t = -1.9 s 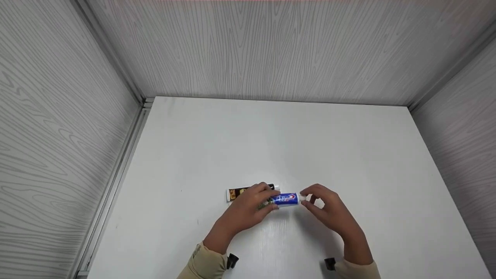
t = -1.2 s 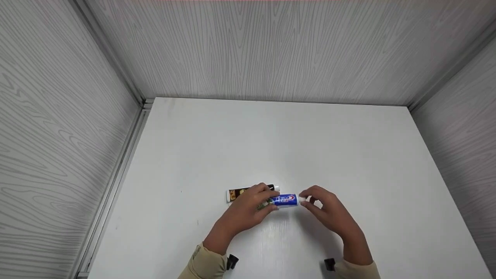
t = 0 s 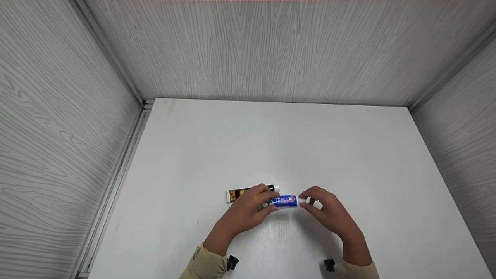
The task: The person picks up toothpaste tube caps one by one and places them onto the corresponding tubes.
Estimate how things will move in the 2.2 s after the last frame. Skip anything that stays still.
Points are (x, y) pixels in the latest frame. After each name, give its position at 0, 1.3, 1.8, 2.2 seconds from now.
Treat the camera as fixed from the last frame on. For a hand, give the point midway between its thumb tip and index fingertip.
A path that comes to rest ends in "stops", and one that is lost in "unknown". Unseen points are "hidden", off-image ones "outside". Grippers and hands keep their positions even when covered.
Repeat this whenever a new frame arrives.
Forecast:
blue toothpaste tube: (278, 201) (278, 202) (273, 194) (265, 187)
white toothpaste cap: (302, 201) (302, 202) (298, 192) (289, 184)
left hand: (275, 199) (275, 199) (270, 192) (262, 184)

